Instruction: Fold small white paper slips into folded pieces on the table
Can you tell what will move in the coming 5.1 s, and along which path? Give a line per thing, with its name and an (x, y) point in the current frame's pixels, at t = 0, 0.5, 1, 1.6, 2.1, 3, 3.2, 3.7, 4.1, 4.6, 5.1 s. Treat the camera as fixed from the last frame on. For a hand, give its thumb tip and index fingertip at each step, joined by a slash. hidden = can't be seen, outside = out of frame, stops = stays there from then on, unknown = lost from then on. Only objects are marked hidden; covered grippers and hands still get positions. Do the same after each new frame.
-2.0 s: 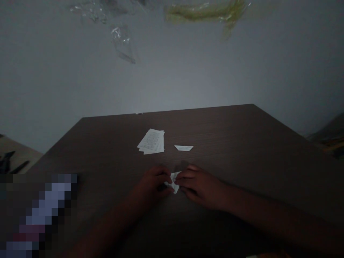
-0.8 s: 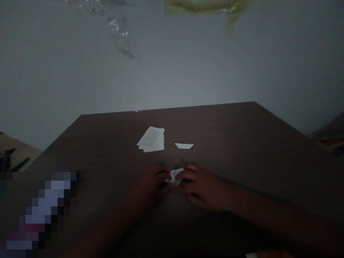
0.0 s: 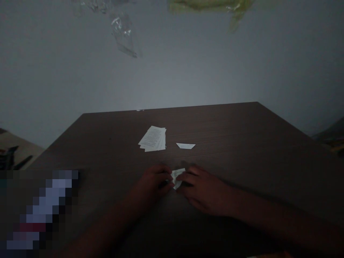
left hand: (168, 182)/(173, 182) (165, 186)/(174, 177) (168, 189)/(173, 191) (167, 188)/(173, 186) (169, 191)/(173, 186) (170, 190)/(175, 185) (169, 190)/(174, 185) (170, 190)/(179, 181) (170, 185)/(176, 176) stops
right hand: (184, 197)/(177, 194) (180, 185)/(174, 177) (179, 186)/(177, 182) (177, 181)/(178, 180) (177, 182)/(177, 180) (178, 179)/(177, 179) (178, 179)/(177, 179) (178, 178)/(180, 174) (182, 185)/(178, 185) (182, 188)/(177, 184) (188, 176)/(187, 177)

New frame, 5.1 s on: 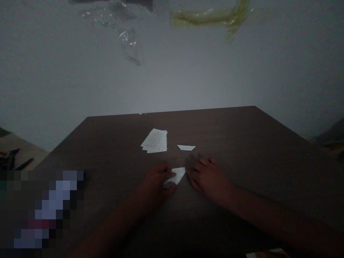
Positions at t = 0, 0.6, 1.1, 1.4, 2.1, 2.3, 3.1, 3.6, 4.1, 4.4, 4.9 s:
left hand: (172, 186)/(176, 178) (167, 186)/(175, 175) (169, 186)/(177, 178) (168, 186)/(175, 177) (170, 188)/(177, 179) (169, 187)/(177, 178) (169, 188)/(175, 177) (166, 185)/(171, 188) (169, 179)/(172, 179) stops
right hand: (189, 178)/(188, 179) (182, 193)/(175, 188) (184, 196)/(176, 189) (186, 190)/(177, 188) (188, 197)/(173, 195) (187, 193)/(174, 188) (188, 176)/(184, 172) (186, 191)/(175, 187) (187, 194)/(177, 192) stops

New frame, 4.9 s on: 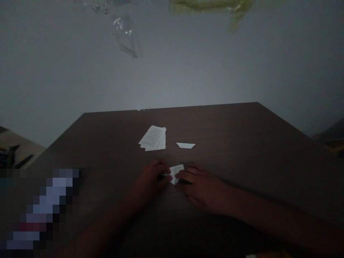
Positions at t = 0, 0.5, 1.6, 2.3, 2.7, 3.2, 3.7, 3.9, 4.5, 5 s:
left hand: (167, 177)/(169, 177) (167, 180)/(171, 178) (167, 182)/(173, 177) (168, 181)/(173, 176) (169, 184)/(176, 182) (165, 178)/(172, 179) (166, 185)/(175, 180) (170, 187)/(174, 183) (166, 181)/(169, 178) (163, 180)/(168, 177)
right hand: (184, 194)/(174, 189) (184, 194)/(175, 191) (186, 187)/(173, 187) (180, 187)/(169, 176) (175, 186)/(173, 185) (177, 187)/(174, 184) (180, 182)/(174, 184) (183, 182)/(176, 185) (187, 187)/(169, 181) (186, 193)/(170, 184)

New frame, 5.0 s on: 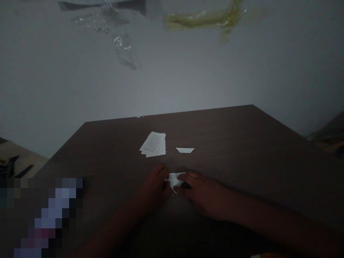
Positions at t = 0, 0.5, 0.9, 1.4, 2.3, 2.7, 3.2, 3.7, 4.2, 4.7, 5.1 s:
partly folded white paper slip: (175, 181) (175, 180) (175, 179) (174, 180) (176, 176) (182, 188) (178, 187) (179, 189) stops
left hand: (165, 185)/(170, 182) (168, 189)/(171, 180) (168, 185)/(172, 185) (162, 180)/(168, 181) (171, 191)/(177, 186) (169, 188)/(176, 190) (175, 198)/(177, 184) (172, 197)/(180, 186) (171, 200)/(182, 190) (164, 205)/(177, 195) (166, 199)/(176, 194)
right hand: (188, 197)/(172, 189) (189, 197)/(174, 191) (189, 194)/(174, 190) (187, 197)/(171, 189) (185, 196)/(171, 188) (188, 207)/(173, 206) (187, 193)/(180, 190) (183, 202)/(178, 196) (187, 204)/(181, 199) (184, 200)/(182, 201) (181, 204)/(178, 196)

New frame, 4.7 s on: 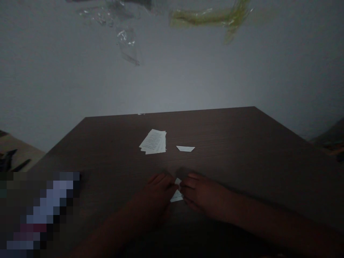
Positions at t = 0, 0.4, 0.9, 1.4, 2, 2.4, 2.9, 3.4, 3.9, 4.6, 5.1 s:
partly folded white paper slip: (178, 192) (178, 190) (178, 190) (178, 191) (178, 190) (178, 189) (174, 178) (171, 179) (174, 180) (177, 178) (183, 182)
left hand: (162, 204)/(175, 194) (164, 197)/(175, 193) (169, 199)/(179, 192) (167, 195)/(175, 197) (167, 192)/(173, 195) (170, 188)/(171, 191) (166, 179)/(167, 182) (162, 179)/(164, 180) (163, 184)/(174, 179) (164, 184)/(174, 175) (171, 191)/(181, 187)
right hand: (182, 199)/(180, 200) (179, 203)/(176, 195) (179, 204)/(177, 195) (181, 195)/(179, 196) (180, 194)/(180, 195) (179, 185)/(183, 185) (177, 197)/(172, 189) (179, 196)/(171, 189) (182, 192)/(175, 188) (191, 175)/(182, 173) (184, 178)/(180, 174)

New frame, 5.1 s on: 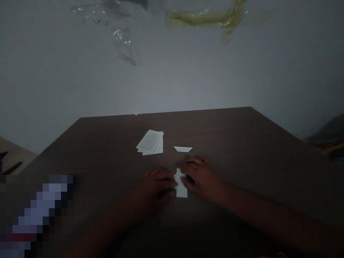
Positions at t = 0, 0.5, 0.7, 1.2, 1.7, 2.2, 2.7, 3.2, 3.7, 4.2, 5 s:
partly folded white paper slip: (181, 183) (181, 187) (181, 186) (181, 189) (182, 189) (179, 189) (179, 189) (179, 168) (177, 182) (176, 185) (176, 187)
left hand: (169, 192)/(178, 189) (167, 198)/(180, 192) (166, 199)/(179, 192) (172, 194)/(175, 195) (171, 195)/(177, 194) (168, 194)/(176, 178) (169, 195)/(177, 177) (165, 183)/(168, 165) (164, 192)/(177, 187) (165, 192)/(173, 187) (161, 195)/(173, 191)
right hand: (182, 179)/(178, 175) (181, 189)/(177, 173) (180, 195)/(177, 177) (182, 184)/(179, 170) (187, 171)/(184, 164) (181, 182)/(179, 178) (186, 178)/(184, 176) (185, 179)/(182, 185) (186, 182)/(177, 182) (180, 198)/(176, 185) (179, 196)/(178, 189)

